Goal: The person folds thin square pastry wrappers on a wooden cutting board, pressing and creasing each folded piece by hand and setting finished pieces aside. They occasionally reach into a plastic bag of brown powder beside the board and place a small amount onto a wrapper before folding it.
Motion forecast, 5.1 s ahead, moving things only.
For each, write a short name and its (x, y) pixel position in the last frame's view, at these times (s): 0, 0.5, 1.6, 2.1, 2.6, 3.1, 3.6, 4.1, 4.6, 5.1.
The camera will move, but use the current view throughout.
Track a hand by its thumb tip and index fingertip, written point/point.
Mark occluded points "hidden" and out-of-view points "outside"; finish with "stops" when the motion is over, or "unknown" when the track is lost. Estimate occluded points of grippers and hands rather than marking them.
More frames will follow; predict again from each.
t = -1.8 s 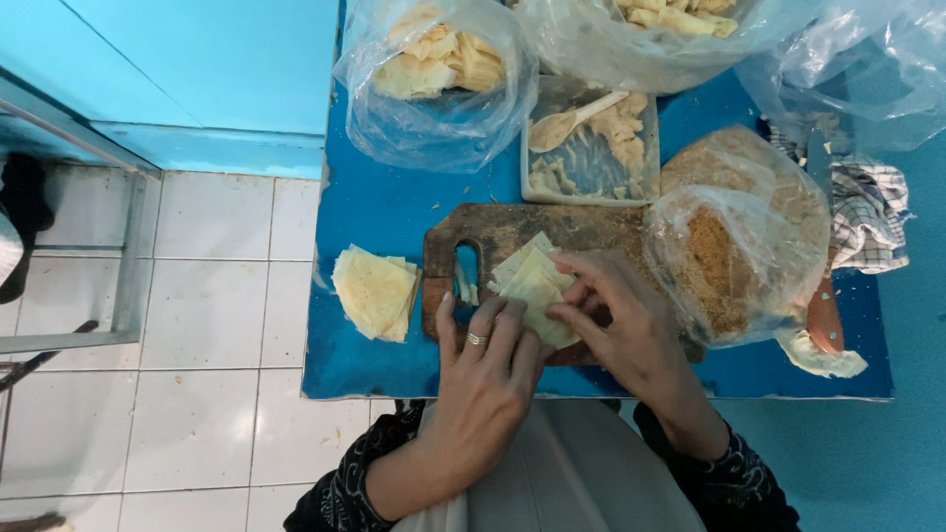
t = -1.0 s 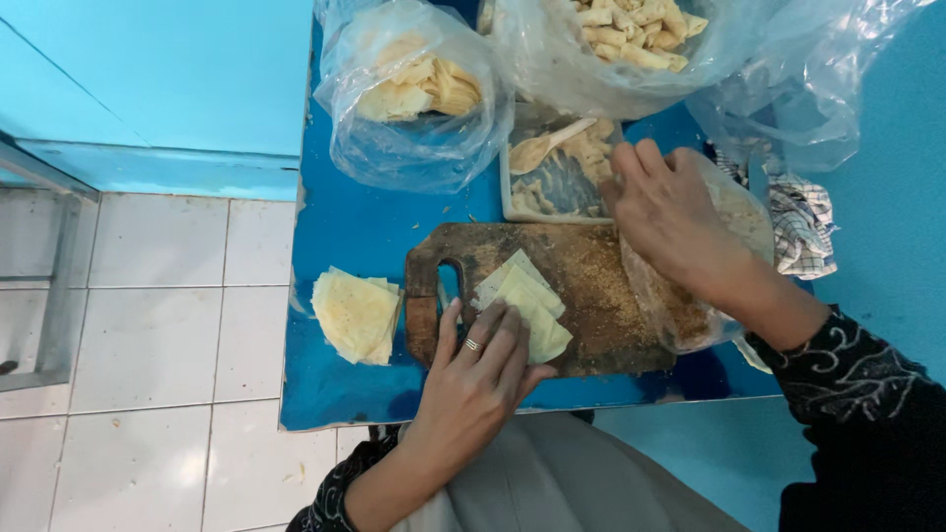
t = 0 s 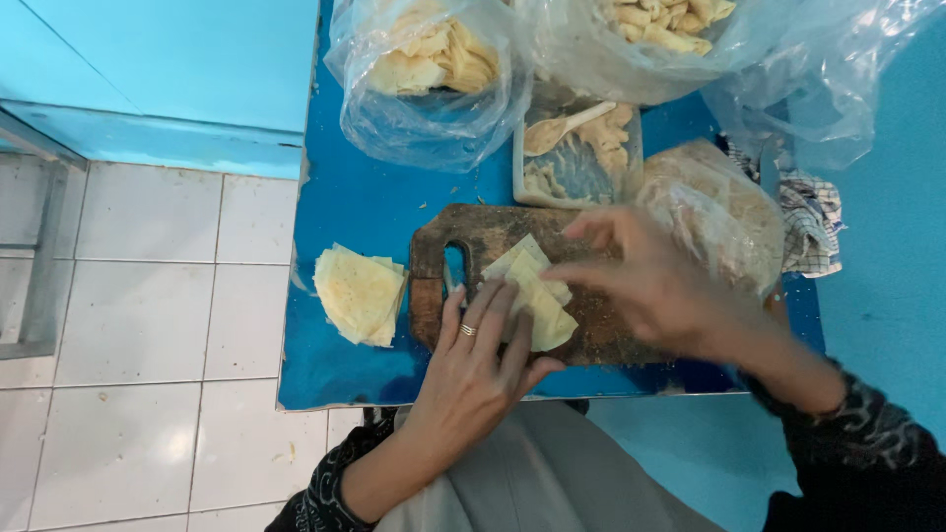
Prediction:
left hand: (558, 367)/(520, 314) (559, 362)/(522, 316) (556, 365)/(518, 319) (556, 366)/(519, 321) (554, 362)/(519, 312) (560, 369)/(522, 315) (567, 370)/(528, 317) (534, 349)/(515, 325) (520, 335)/(509, 326) (519, 330)/(513, 323)
right hand: (617, 286)/(555, 277) (570, 270)/(531, 244) (572, 213)/(563, 183) (572, 211)/(581, 193) (566, 288)/(525, 263) (620, 264)/(553, 235) (702, 342)/(660, 317) (727, 303)/(720, 261) (719, 300)/(714, 266) (573, 337)/(580, 308)

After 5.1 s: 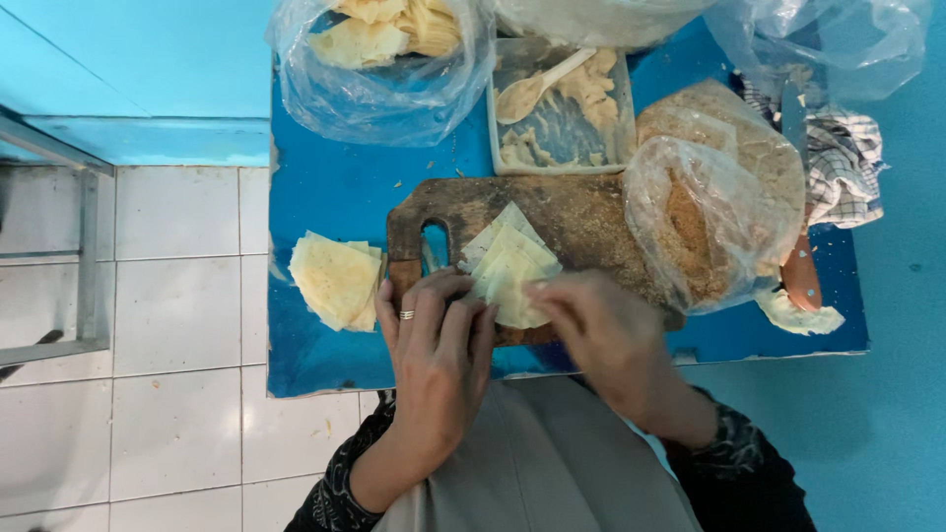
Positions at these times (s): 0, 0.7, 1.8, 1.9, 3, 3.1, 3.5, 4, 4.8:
thin pale yellow pastry wrapper: (514, 287) (522, 292) (519, 295) (517, 296) (520, 282) (518, 281) (516, 280) (521, 267) (518, 234)
left hand: (487, 311)/(479, 304) (505, 320)/(508, 290) (483, 321)/(489, 296) (487, 318)/(492, 298) (501, 294)/(501, 280) (505, 292)/(498, 283) (506, 293)/(503, 286) (511, 291)/(508, 268) (507, 294)/(502, 233)
right hand: (544, 315)/(546, 284) (557, 309)/(574, 287) (529, 343)/(529, 305) (530, 318)/(531, 299) (534, 297)/(534, 278) (536, 302)/(527, 279) (529, 290)/(531, 278) (534, 281)/(537, 270) (519, 233)/(537, 215)

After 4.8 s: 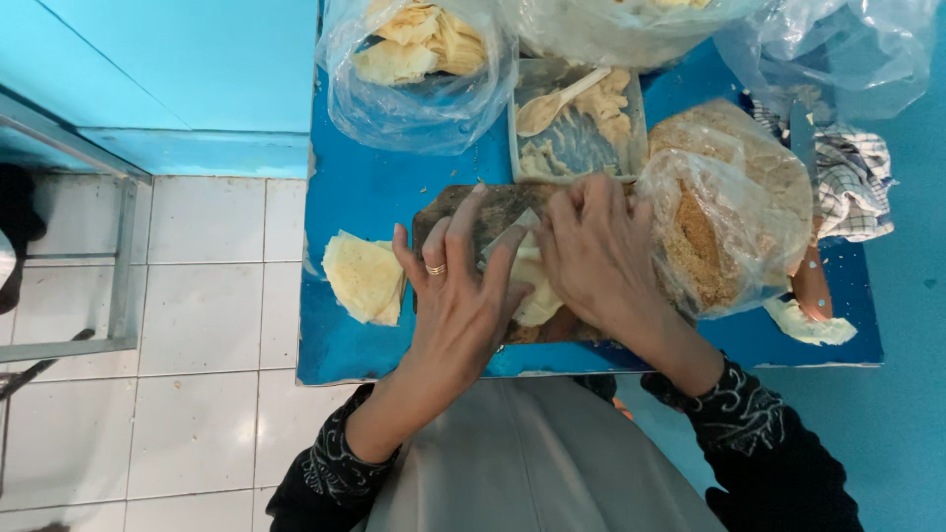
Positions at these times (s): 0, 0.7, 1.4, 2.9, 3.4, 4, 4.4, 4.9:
thin pale yellow pastry wrapper: (535, 236) (624, 181) hidden hidden hidden hidden hidden hidden
left hand: (524, 288)/(522, 229) (528, 295)/(507, 231) (518, 316)/(489, 283) (501, 304)/(488, 295) (529, 304)/(525, 292) (523, 294)/(523, 273) (508, 313)/(512, 284) (505, 315)/(513, 280)
right hand: (537, 233)/(553, 217) (647, 190)/(637, 173) (737, 260)/(727, 213) (537, 311)/(526, 275) (568, 295)/(582, 288) (567, 295)/(583, 274) (545, 303)/(551, 280) (534, 322)/(541, 288)

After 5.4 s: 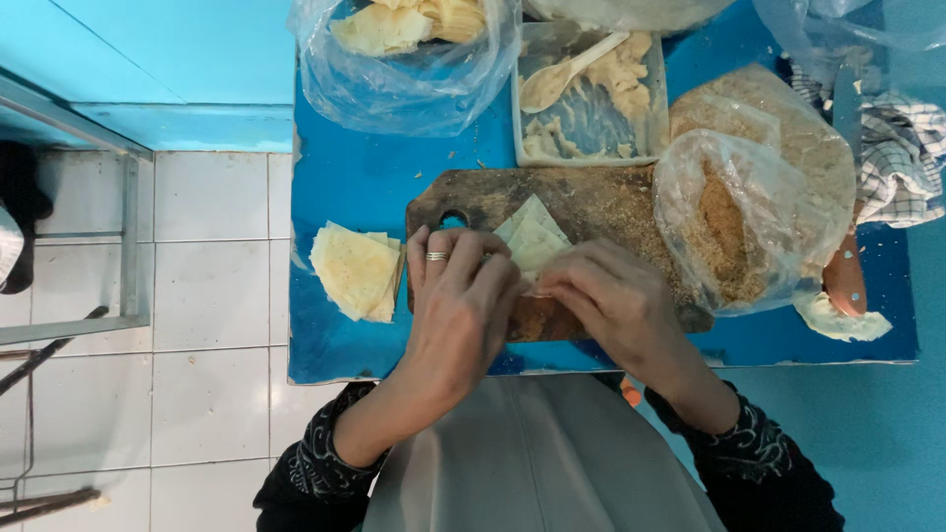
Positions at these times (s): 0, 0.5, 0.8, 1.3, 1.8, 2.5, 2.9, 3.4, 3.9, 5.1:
thin pale yellow pastry wrapper: (531, 272) (532, 267) (531, 271) (529, 259) (533, 258) (530, 238) (525, 227) (585, 190) hidden hidden
left hand: (517, 287)/(516, 274) (515, 281)/(513, 271) (518, 273)/(511, 266) (514, 271)/(510, 261) (507, 279)/(516, 255) (500, 268)/(505, 229) (485, 301)/(475, 274) (514, 325)/(501, 303) (529, 314)/(516, 298) (506, 286)/(485, 270)
right hand: (542, 289)/(547, 276) (549, 272)/(551, 262) (548, 296)/(547, 274) (542, 285)/(540, 267) (542, 282)/(547, 259) (535, 257)/(545, 246) (526, 211)/(558, 198) (605, 213)/(607, 198) outside (715, 260)/(746, 238)

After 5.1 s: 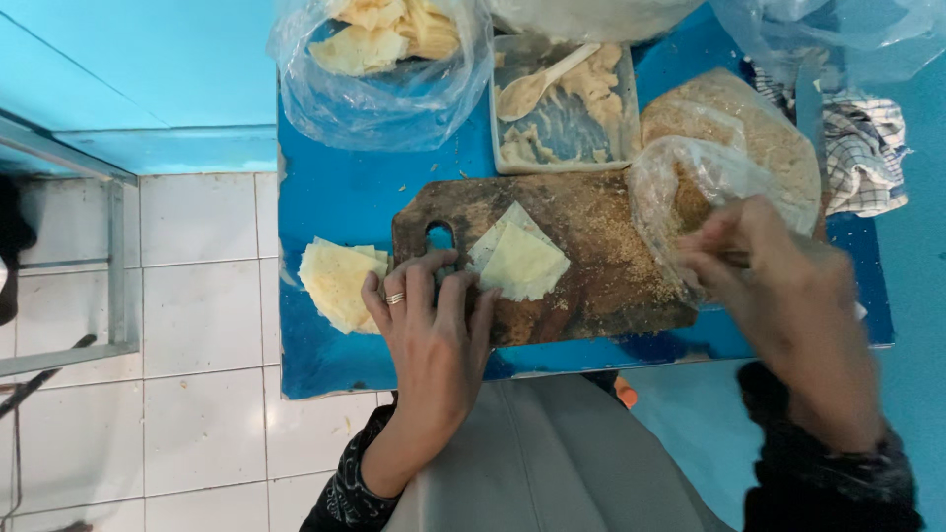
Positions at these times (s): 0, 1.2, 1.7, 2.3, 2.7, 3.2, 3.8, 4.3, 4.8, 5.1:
thin pale yellow pastry wrapper: (522, 262) (526, 263) (523, 266) (519, 265) (518, 261) (520, 257) (517, 255) (521, 236) (505, 224) (507, 219)
left hand: (491, 292)/(469, 277) (506, 286)/(511, 254) (508, 276)/(502, 258) (492, 309)/(497, 268) (505, 290)/(499, 269) (498, 281)/(494, 270) (499, 269)/(486, 256) (497, 257)/(498, 234) (493, 264)/(470, 238) (494, 276)/(460, 248)
right hand: (688, 256)/(715, 233) (559, 275)/(572, 255) (561, 268)/(568, 251) (545, 281)/(533, 259) (536, 290)/(538, 270) (541, 269)/(540, 257) (534, 259)/(532, 251) (538, 241)/(545, 226) (525, 217)/(535, 209) (519, 234)/(539, 214)

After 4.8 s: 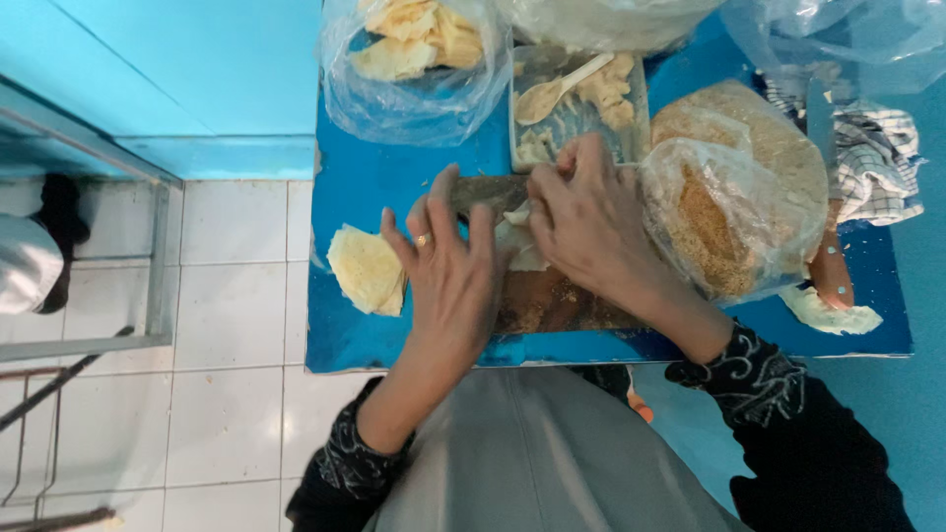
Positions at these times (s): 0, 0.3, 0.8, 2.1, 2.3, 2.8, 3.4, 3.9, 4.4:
thin pale yellow pastry wrapper: (519, 217) (520, 210) (543, 227) (553, 279) (562, 282) (558, 284) (542, 262) (496, 273) (514, 270)
kitchen knife with wooden handle: (826, 191) (826, 191) (826, 191) (826, 191) (826, 191) (826, 191) (829, 197) (844, 202) hidden
left hand: (505, 245)/(484, 218) (505, 257)/(475, 227) (520, 260)/(486, 209) (541, 289)/(543, 267) (551, 290)/(549, 259) (548, 295)/(548, 261) (542, 275)/(542, 259) (506, 288)/(495, 255) (514, 283)/(512, 260)
right hand: (536, 204)/(545, 196) (529, 215)/(549, 199) (563, 237)/(567, 212) (637, 267)/(654, 223) (625, 288)/(641, 233) (578, 305)/(573, 248) (865, 279)/(909, 239) (871, 282)/(861, 268) (874, 284)/(837, 287)

